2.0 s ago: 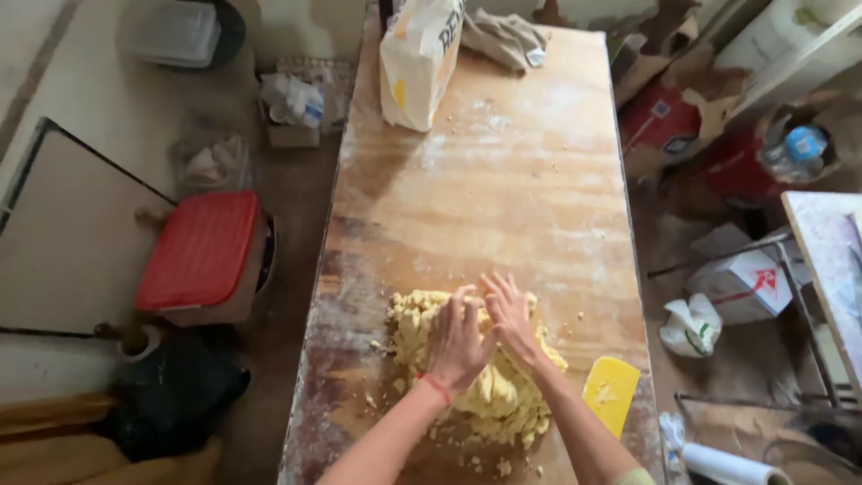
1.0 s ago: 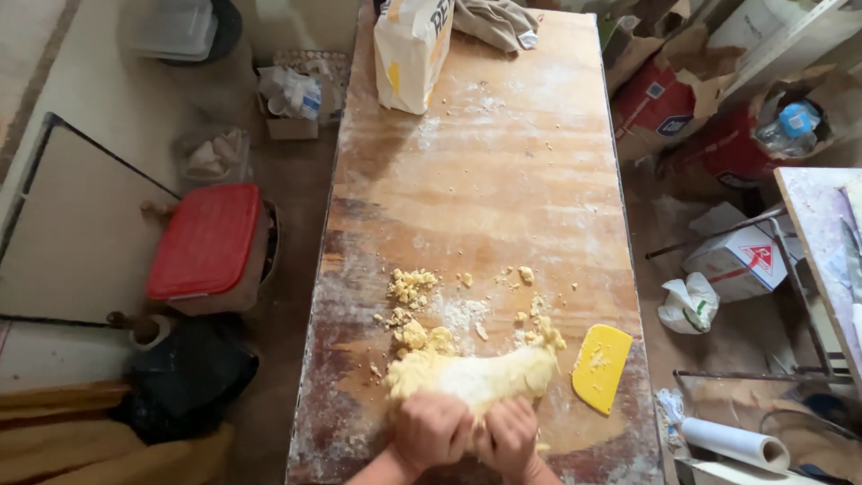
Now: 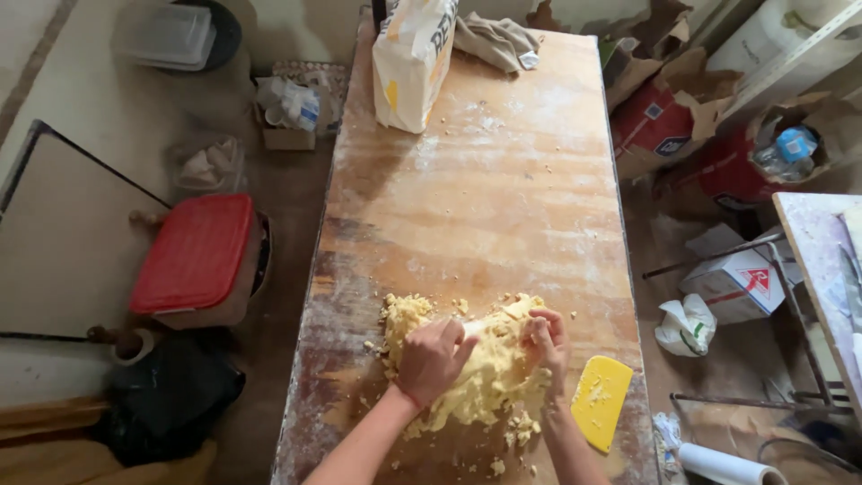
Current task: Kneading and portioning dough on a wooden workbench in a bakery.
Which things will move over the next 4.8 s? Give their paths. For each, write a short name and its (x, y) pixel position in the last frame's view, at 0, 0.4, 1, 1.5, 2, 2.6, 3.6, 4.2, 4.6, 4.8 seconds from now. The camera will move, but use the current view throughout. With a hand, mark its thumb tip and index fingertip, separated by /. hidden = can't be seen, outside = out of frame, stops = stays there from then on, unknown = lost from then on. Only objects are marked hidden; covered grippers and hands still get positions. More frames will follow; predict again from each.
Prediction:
yellow dough: (474, 364) (470, 370) (465, 401) (467, 405) (470, 402) (475, 379) (474, 372) (478, 372) (475, 363) (480, 348)
left hand: (471, 333)/(456, 342) (474, 323)/(429, 336) (428, 390)/(425, 381) (420, 389)/(409, 375) (470, 422)/(422, 358) (470, 412)/(429, 354) (461, 394)/(403, 342) (466, 402)/(416, 347) (462, 392)/(431, 336) (464, 378)/(434, 323)
right hand: (539, 320)/(533, 314) (486, 304)/(495, 325) (506, 396)/(510, 382) (517, 350)/(521, 340) (433, 338)/(438, 294) (418, 248)/(417, 211) (396, 302)/(389, 260) (478, 304)/(470, 265) (499, 305)/(502, 270) (491, 261)/(499, 224)

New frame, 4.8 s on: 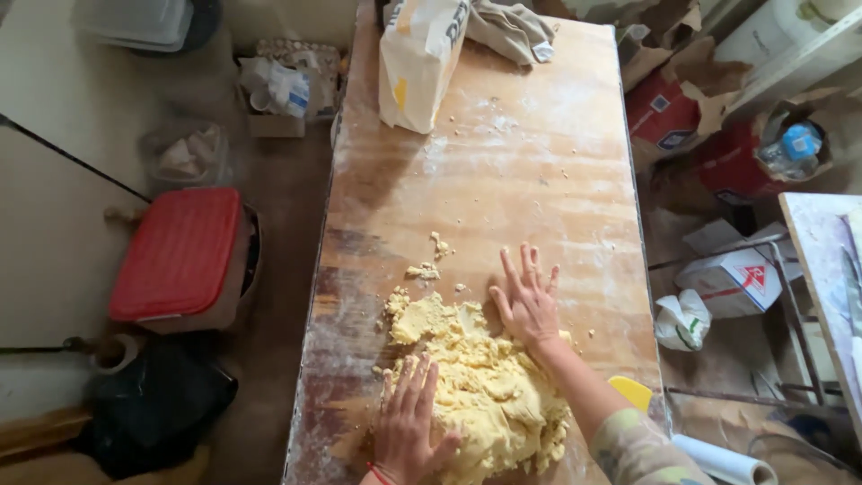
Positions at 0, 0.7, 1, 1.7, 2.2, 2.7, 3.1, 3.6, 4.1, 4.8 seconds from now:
yellow dough: (478, 391) (471, 413) (473, 391) (481, 397) (471, 387) (461, 413) (476, 364) (485, 374) (481, 367) (485, 347)
left hand: (462, 429)/(430, 362) (464, 444)/(429, 376) (465, 431)/(429, 365) (472, 383)/(466, 341) (465, 341)/(460, 305) (368, 375)/(356, 323) (447, 326)/(453, 296) (501, 313)/(504, 281) (495, 407)/(479, 356) (485, 306)/(480, 310)
right hand: (492, 289)/(504, 250) (476, 354)/(490, 311) (466, 288)/(479, 248) (491, 380)/(488, 343) (469, 324)/(475, 292) (582, 382)/(564, 355) (522, 319)/(510, 299) (515, 304)/(508, 292) (523, 385)/(515, 365) (521, 302)/(519, 312)

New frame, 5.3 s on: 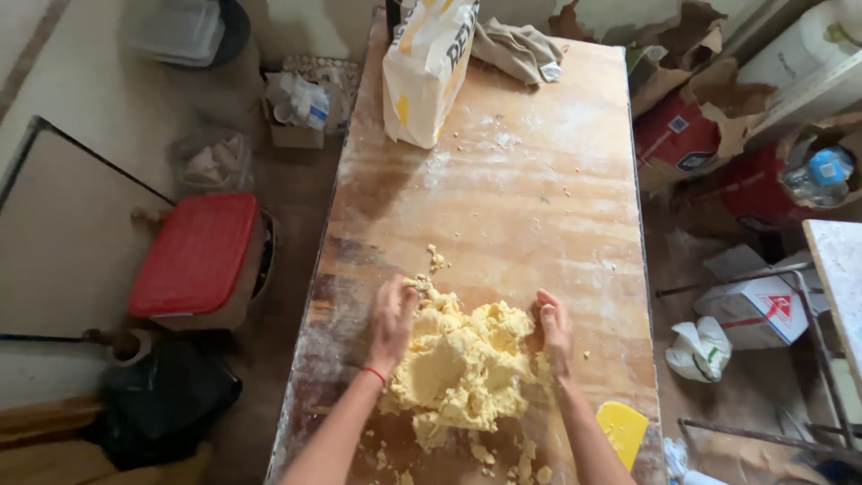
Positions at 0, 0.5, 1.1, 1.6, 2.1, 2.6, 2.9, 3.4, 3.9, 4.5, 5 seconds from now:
yellow dough: (461, 361) (452, 384) outside outside (428, 484) (464, 303) (468, 273) (453, 381) (442, 429) (470, 334) (477, 322)
left hand: (412, 293)/(404, 283) (444, 291)/(430, 318) outside outside outside/(428, 474) (456, 264)/(460, 267) (456, 219)/(456, 240) (486, 305)/(465, 315) (444, 450)/(445, 407) (482, 301)/(479, 308) (487, 263)/(477, 278)
right hand: (547, 307)/(540, 294) (499, 304)/(484, 323) outside outside outside (501, 281)/(497, 263) (496, 233)/(488, 234) (488, 307)/(488, 307) (467, 456)/(474, 420) (509, 320)/(500, 306) (512, 279)/(505, 278)

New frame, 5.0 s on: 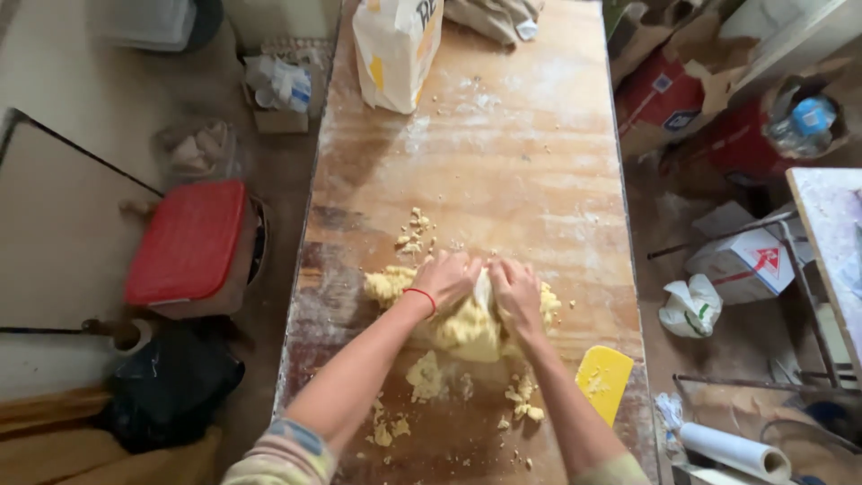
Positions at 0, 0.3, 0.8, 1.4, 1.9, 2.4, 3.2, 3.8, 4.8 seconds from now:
yellow dough: (469, 310) (467, 342) (455, 398) (451, 405) (452, 414) (456, 397) (443, 428) stops
yellow plastic dough scraper: (602, 384) (602, 384) (602, 384) (602, 384) (602, 384) (602, 384) (554, 327) (474, 283) (440, 225)
left hand: (474, 249)/(466, 265) (476, 272)/(465, 282) (485, 394)/(483, 367) (372, 344)/(397, 345) (383, 362)/(420, 357) (428, 341)/(434, 306) (480, 460)/(473, 397) (469, 472)/(464, 405) (436, 416)/(432, 413)
right hand: (501, 263)/(495, 263) (485, 262)/(483, 269) (499, 405)/(500, 383) (550, 364)/(528, 351) (518, 379)/(498, 365) (556, 366)/(572, 344) (548, 322)/(570, 332) (470, 289)/(482, 273) (440, 201)/(440, 209)

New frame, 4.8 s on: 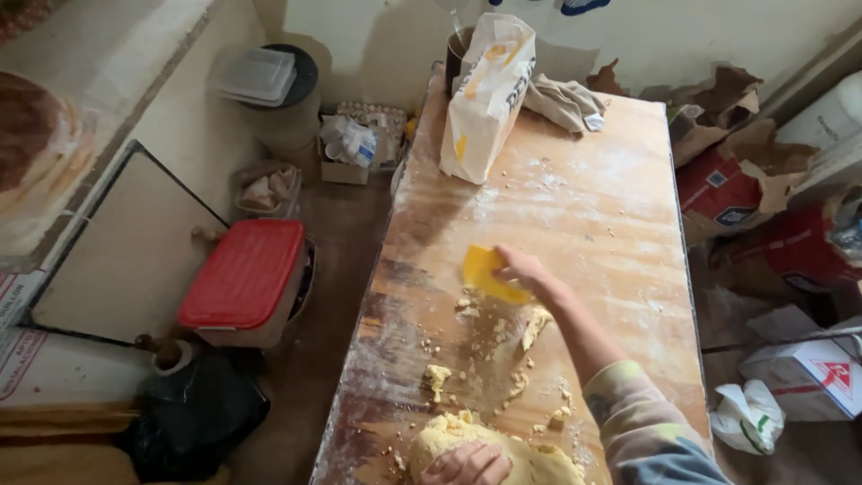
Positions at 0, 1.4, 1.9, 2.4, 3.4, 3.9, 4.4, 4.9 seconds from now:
yellow plastic dough scraper: (496, 273) (549, 289) (534, 362) (553, 426) (496, 375) (533, 381) (585, 335) (584, 436)
left hand: (503, 458)/(500, 454) outside/(513, 431) outside/(519, 431) (559, 475)/(542, 412) outside/(517, 431) outside/(528, 431) outside/(536, 431) outside/(561, 442)
right hand: (501, 251)/(498, 258) (563, 272)/(556, 286) (537, 357)/(538, 346) (546, 417)/(553, 415) (491, 363)/(486, 359) (533, 369)/(527, 361) (585, 310)/(577, 320) (572, 427)/(568, 422)

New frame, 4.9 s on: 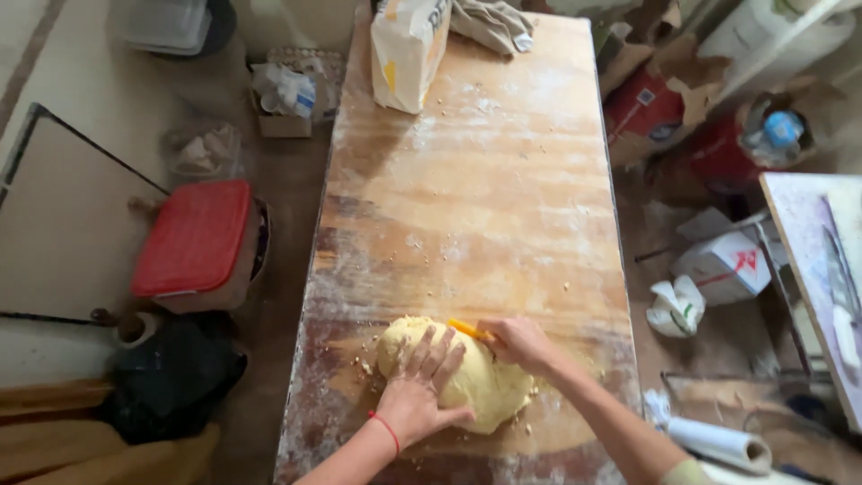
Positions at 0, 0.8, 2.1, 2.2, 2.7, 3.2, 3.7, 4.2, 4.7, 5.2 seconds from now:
yellow plastic dough scraper: (471, 331) (497, 337) (542, 341) (542, 341) (523, 326) (517, 328) (485, 343) (484, 318) (466, 339) (520, 331)
left hand: (472, 416)/(461, 344) (486, 382)/(471, 323) (526, 338)/(523, 307) (523, 336)/(523, 313) (497, 321)/(493, 326) (425, 266)/(466, 303) (438, 254)/(461, 266) (460, 253)/(492, 269) (447, 235)/(481, 253) (421, 217)/(488, 234)
right hand: (482, 334)/(480, 332) (504, 333)/(503, 327) (525, 276)/(533, 269) (527, 277)/(536, 272) (554, 281)/(559, 277) (503, 309)/(514, 294) (487, 312)/(490, 298) (481, 300)/(476, 282) (467, 327)/(463, 316) (511, 311)/(508, 288)

